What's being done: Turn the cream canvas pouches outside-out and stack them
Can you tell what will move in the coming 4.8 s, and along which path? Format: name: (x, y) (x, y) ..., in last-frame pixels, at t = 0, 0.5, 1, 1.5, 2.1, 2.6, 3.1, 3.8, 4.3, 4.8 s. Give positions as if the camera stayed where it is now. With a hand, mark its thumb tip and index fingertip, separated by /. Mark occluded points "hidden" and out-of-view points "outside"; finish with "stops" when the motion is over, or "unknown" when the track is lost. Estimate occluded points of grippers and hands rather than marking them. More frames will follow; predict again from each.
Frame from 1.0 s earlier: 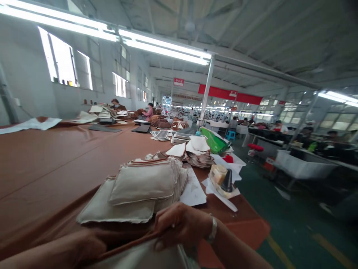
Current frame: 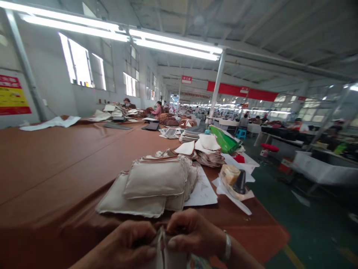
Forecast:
cream canvas pouch with brown trim: (167, 254) outside outside outside outside outside outside (161, 259) (183, 139) (187, 147)
left hand: (162, 250)/(156, 254) (165, 252)/(163, 252) (167, 255)/(168, 261) (161, 247)/(164, 257) (161, 245)/(163, 263) (170, 261)/outside outside (156, 238)/(150, 247) unknown
right hand: (170, 253)/(173, 242) (166, 252)/(170, 253) (171, 244)/(173, 254) (163, 247)/(172, 245) (169, 250)/(169, 250) outside outside outside (186, 146)/(186, 146) (179, 168)/(181, 166)

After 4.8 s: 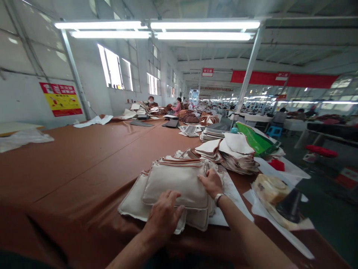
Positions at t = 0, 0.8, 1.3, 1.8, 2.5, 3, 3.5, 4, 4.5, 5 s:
cream canvas pouch with brown trim: (175, 185) (175, 187) (164, 226) outside outside hidden hidden hidden hidden hidden
left hand: (180, 205)/(182, 198) (201, 179)/(202, 181) unknown
right hand: (202, 174)/(204, 172) (195, 165)/(195, 161) (190, 178)/(190, 172) (158, 256)/(144, 232) outside outside outside outside outside outside

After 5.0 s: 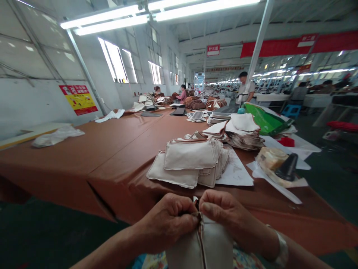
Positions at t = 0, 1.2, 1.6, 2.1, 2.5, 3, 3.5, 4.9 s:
cream canvas pouch with brown trim: (199, 245) (193, 258) (198, 262) (200, 263) (199, 263) (203, 248) (191, 247) (198, 232)
left hand: (198, 222)/(196, 232) (200, 226)/(188, 240) (199, 239)/(192, 248) (196, 232)/(190, 244) (196, 225)/(193, 244) (175, 231)/(162, 233) (146, 235)/(150, 228) (192, 213)/(195, 215)
right hand: (200, 212)/(205, 218) (209, 235)/(198, 234) (214, 219)/(205, 225) (206, 237)/(212, 246) (208, 236)/(218, 248) (225, 185)/(215, 219) unknown

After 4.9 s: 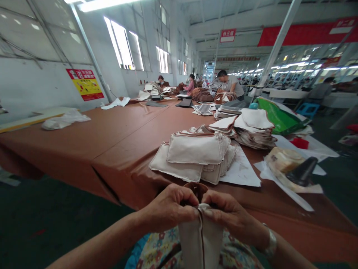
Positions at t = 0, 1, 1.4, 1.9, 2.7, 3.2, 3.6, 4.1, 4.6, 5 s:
cream canvas pouch with brown trim: (201, 238) (205, 242) (206, 246) (205, 254) (207, 263) (208, 264) outside (207, 268) outside outside
left hand: (196, 215)/(199, 216) (199, 212)/(197, 224) (195, 217)/(197, 221) (199, 225)/(198, 227) (208, 225)/(199, 228) (211, 236)/(205, 240) (203, 235)/(195, 246) (199, 241)/(197, 244) (203, 240)/(202, 248) (210, 238)/(198, 244)
right hand: (206, 212)/(207, 216) (208, 215)/(210, 222) (207, 215)/(206, 224) (210, 238)/(210, 240) (208, 237)/(212, 240) (210, 225)/(214, 238) (210, 231)/(215, 246) (211, 234)/(210, 239) (212, 229)/(212, 245) (206, 232)/(211, 240)

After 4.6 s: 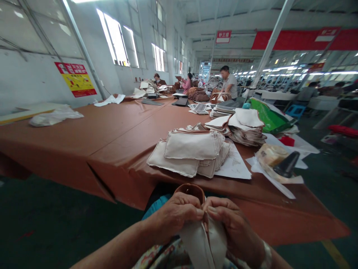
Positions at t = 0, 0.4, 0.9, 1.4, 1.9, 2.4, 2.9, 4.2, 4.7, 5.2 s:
cream canvas pouch with brown trim: (204, 241) (206, 239) (207, 245) (200, 250) (200, 255) (203, 253) (206, 250) (207, 245) (207, 249) (207, 248)
left hand: (201, 217)/(200, 224) (206, 213)/(196, 221) (206, 225)/(202, 229) (210, 219)/(202, 238) (210, 221)/(203, 225) (207, 221)/(201, 228) (203, 218)/(200, 227) (213, 216)/(203, 228) (222, 239)/(207, 244) (207, 232)/(198, 231)
right hand: (208, 208)/(208, 221) (203, 211)/(207, 218) (208, 214)/(204, 220) (216, 236)/(206, 232) (215, 241)/(206, 233) (224, 249)/(212, 237) (221, 223)/(219, 233) (220, 224)/(226, 236) (221, 242)/(226, 243) (210, 228)/(210, 229)

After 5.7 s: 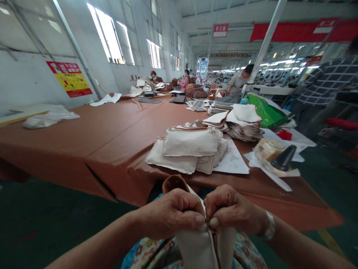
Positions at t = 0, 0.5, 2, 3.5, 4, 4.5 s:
cream canvas pouch with brown trim: (204, 241) (203, 236) (223, 121) stops
cream canvas pouch with brown trim: (189, 142) (189, 142) (189, 142) hidden hidden (192, 197)
left hand: (210, 227)/(201, 232) (210, 217)/(193, 223) (189, 184)/(191, 183) unknown
right hand: (211, 229)/(212, 230) (208, 217)/(210, 219) (232, 129)/(231, 129) (202, 138)/(203, 137) (190, 133)/(181, 137) (206, 177)/(205, 183)

